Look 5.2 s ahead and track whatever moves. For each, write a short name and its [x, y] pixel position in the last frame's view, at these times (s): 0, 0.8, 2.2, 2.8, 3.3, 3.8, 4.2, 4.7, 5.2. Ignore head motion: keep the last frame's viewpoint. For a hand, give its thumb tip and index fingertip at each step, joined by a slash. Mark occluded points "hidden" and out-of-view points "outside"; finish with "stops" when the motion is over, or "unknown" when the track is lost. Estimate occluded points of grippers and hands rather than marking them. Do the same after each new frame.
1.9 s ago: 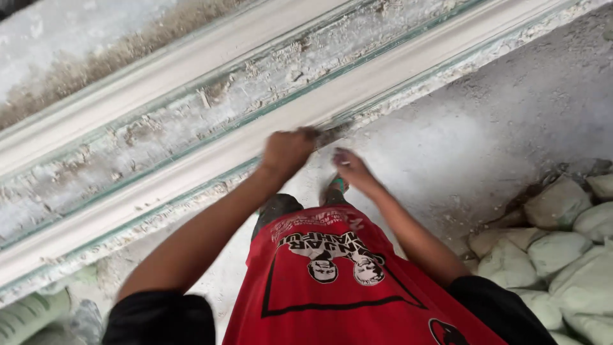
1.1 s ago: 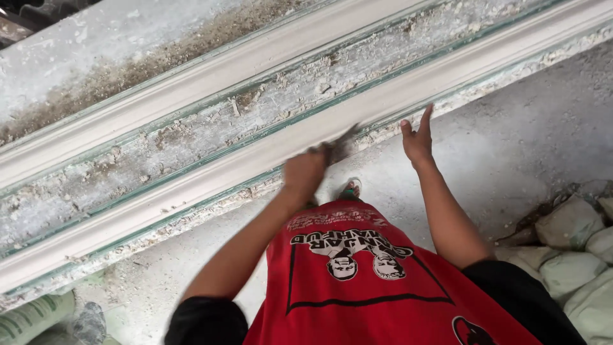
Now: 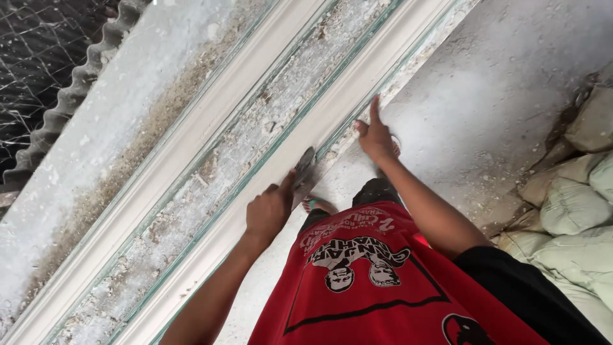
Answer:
metal putty knife with dark handle: [301, 169] [264, 209] [348, 148] [396, 84] [275, 181] [245, 217] [358, 115] [293, 165] [364, 102]
left hand: [291, 193]/[293, 168] [253, 228]/[260, 206] [345, 178]/[338, 145] [385, 102]/[384, 85] [269, 195]/[265, 185] [240, 235]/[235, 219] [349, 136]/[344, 119] [289, 181]/[282, 164] [355, 116]/[349, 105]
right hand: [356, 122]/[379, 96] [392, 91]/[406, 76] [401, 90]/[432, 83] [379, 139]/[374, 124] [444, 66]/[460, 41] [422, 75]/[448, 40] [431, 67]/[440, 42] stops

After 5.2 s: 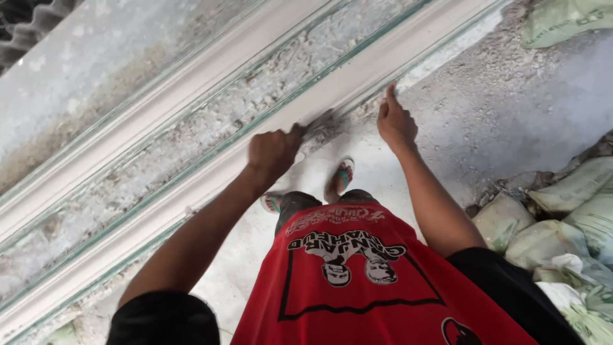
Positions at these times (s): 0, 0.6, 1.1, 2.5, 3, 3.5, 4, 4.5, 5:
metal putty knife with dark handle: [310, 127] [308, 140] [315, 134] [323, 134] [335, 121] [315, 125] [310, 119] [325, 111] [330, 112]
left hand: [299, 139]/[296, 127] [288, 159]/[302, 139] [295, 157]/[308, 137] [301, 153]/[315, 133] [314, 142]/[327, 121] [300, 147]/[304, 125] [299, 132]/[303, 119] [312, 126]/[316, 110] [315, 125]/[321, 111]
right hand: [383, 101]/[394, 80] [382, 101]/[391, 77] [381, 103]/[389, 78] [381, 102]/[388, 80] [378, 103]/[385, 81] [377, 105]/[382, 85] [378, 103]/[384, 83] [378, 105]/[385, 83] [375, 107]/[382, 87]

